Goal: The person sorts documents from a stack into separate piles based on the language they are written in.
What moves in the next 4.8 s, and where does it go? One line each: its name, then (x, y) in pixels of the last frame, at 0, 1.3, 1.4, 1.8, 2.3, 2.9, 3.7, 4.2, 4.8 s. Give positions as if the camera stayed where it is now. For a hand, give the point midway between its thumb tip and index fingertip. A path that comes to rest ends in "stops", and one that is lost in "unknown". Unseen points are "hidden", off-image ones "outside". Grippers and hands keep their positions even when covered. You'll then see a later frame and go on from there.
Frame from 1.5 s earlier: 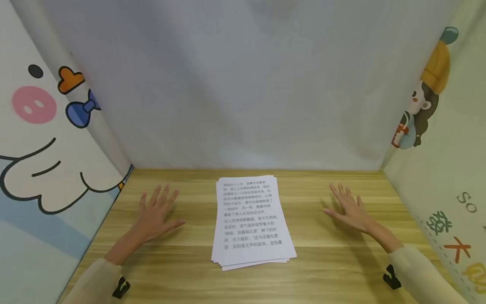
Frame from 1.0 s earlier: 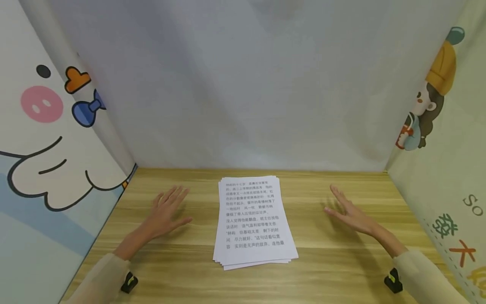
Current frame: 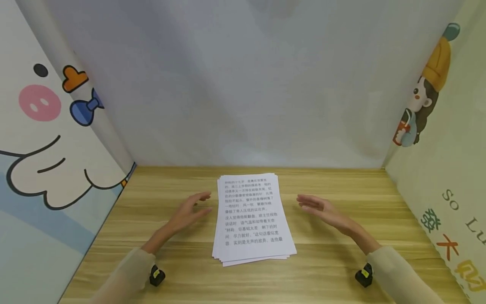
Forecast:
left hand: (210, 198) (221, 204) (222, 204) (223, 203) (223, 202) (221, 204) (219, 201) (219, 199) (220, 197)
right hand: (295, 198) (275, 204) stops

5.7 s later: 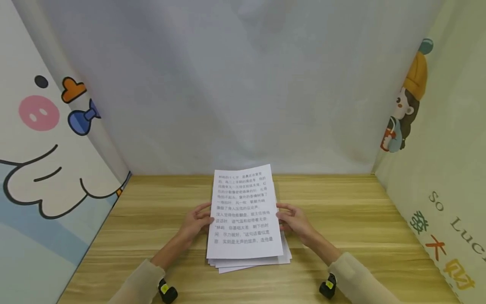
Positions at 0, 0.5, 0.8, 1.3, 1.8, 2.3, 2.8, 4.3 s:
white sheet with Chinese text: (244, 210) (235, 208) (226, 208) (205, 212) (185, 216) (173, 219) (170, 224) (170, 223)
left hand: (211, 207) (202, 205) (194, 206) (174, 208) (154, 211) (143, 215) (141, 221) (171, 213)
right hand: (272, 206) (263, 206) (253, 206) (235, 209) (216, 210) (205, 214) (202, 221) (233, 212)

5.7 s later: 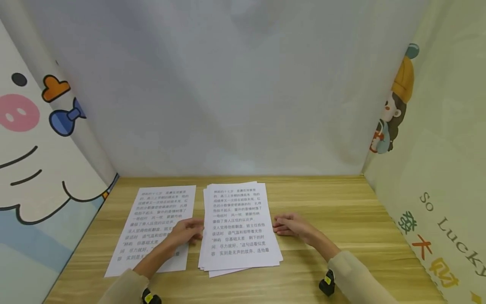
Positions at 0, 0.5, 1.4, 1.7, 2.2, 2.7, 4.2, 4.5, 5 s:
white sheet with Chinese text: (240, 222) (239, 222) (239, 222) (243, 223) (244, 223) (242, 219) (214, 212) (200, 214) (180, 218)
left hand: (203, 221) (205, 221) (208, 221) (209, 219) (212, 223) (208, 219) (180, 211) (168, 212) (145, 216)
right hand: (271, 215) (268, 215) (264, 217) (267, 215) (268, 215) (268, 212) (243, 207) (231, 209) (212, 212)

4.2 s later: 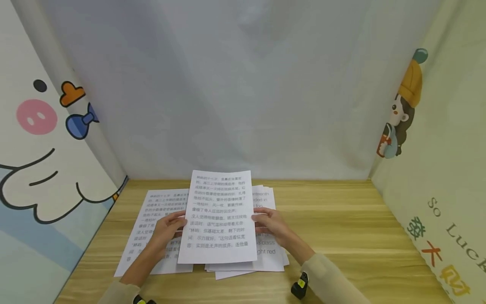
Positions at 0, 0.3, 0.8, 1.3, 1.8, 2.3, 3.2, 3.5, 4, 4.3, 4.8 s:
white sheet with Chinese text: (220, 215) (207, 216) (187, 220) (169, 225) (164, 228) stops
left hand: (187, 212) (175, 214) (153, 217) (138, 220) (134, 225) (132, 227) (146, 222) (163, 219) (189, 217) (199, 218) (205, 222)
right hand: (249, 210) (237, 212) (219, 215) (202, 217) (196, 221) (197, 224) (218, 223) (237, 215) (265, 214) (270, 215) (273, 216)

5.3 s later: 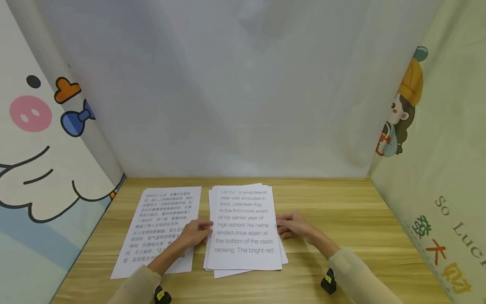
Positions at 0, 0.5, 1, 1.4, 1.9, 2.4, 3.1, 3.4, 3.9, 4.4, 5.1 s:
white sheet with English text: (244, 225) (248, 225) (251, 224) (254, 217) (260, 216) (271, 219) (298, 218) (308, 219) (321, 219) (322, 223) (320, 224)
left hand: (211, 223) (215, 221) (218, 223) (220, 219) (225, 218) (237, 223) (263, 220) (274, 222) (286, 222) (287, 221) (279, 222)
right hand: (271, 217) (271, 215) (272, 216) (276, 212) (282, 213) (293, 217) (319, 217) (326, 217) (341, 217) (340, 218) (348, 218)

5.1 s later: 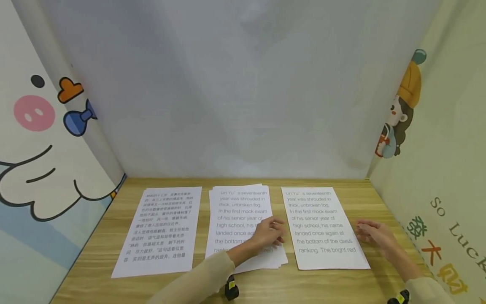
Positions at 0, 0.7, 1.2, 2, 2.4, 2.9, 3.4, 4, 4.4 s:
white sheet with English text: (245, 224) (245, 224) (245, 224) (245, 224) (245, 225) (245, 224) (243, 226) (241, 220) (245, 212)
left hand: (279, 222) (243, 221) (216, 222) (210, 222) (211, 223) (212, 222) (213, 225) (210, 217) (212, 211)
right hand: (347, 219) (315, 216) (285, 217) (272, 223) (272, 223) (272, 222) (267, 219) (267, 215) (272, 213)

